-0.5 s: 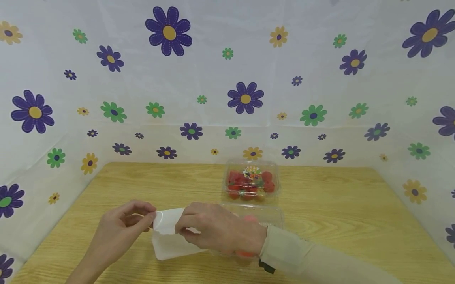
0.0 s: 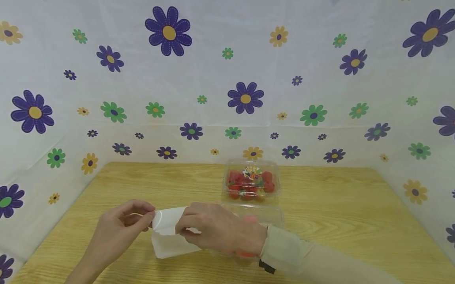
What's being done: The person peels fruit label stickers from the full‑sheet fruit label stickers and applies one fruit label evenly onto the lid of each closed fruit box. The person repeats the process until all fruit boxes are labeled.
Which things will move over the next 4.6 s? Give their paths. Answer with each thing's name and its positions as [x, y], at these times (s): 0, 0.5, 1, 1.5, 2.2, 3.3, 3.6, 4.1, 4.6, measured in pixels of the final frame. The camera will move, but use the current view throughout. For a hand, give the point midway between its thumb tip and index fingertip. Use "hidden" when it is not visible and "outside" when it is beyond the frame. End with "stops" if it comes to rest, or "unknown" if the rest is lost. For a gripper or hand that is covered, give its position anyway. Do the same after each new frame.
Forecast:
white sticker backing sheet: [173, 232] [174, 231] [174, 230] [174, 227] [174, 225] [174, 223] [173, 222] [172, 217] [167, 212]
left hand: [153, 207] [152, 206] [152, 205] [152, 205] [151, 204] [149, 204] [149, 204] [147, 202] [142, 203]
right hand: [176, 229] [177, 230] [177, 231] [178, 231] [178, 232] [178, 234] [178, 229] [184, 219] [201, 200]

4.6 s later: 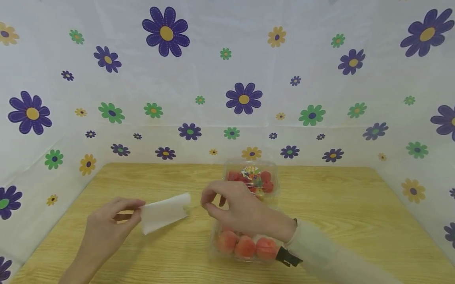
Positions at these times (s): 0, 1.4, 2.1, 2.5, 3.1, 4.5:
colorful fruit label sticker: [194, 207] [248, 220] [251, 226] [256, 224] [263, 229] [251, 221]
left hand: [141, 204] [151, 216] [159, 228] [160, 229] [162, 230] [152, 229]
right hand: [199, 201] [248, 208] [249, 212] [253, 210] [253, 212] [250, 209]

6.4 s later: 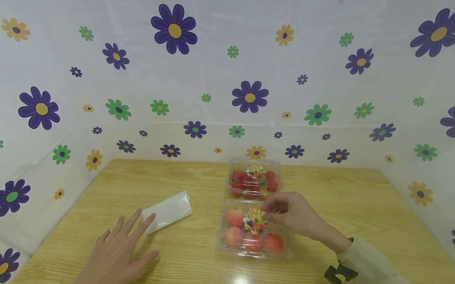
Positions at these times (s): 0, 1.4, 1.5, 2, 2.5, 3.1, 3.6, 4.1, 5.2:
right hand: [255, 211] [247, 219] [247, 220] [247, 223] [245, 220] [246, 215] stops

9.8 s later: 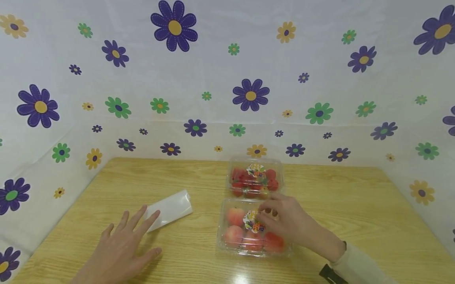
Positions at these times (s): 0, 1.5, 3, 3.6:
left hand: [159, 225] [161, 224] [236, 204] [238, 202]
right hand: [248, 212] [249, 199] [264, 199] [264, 202]

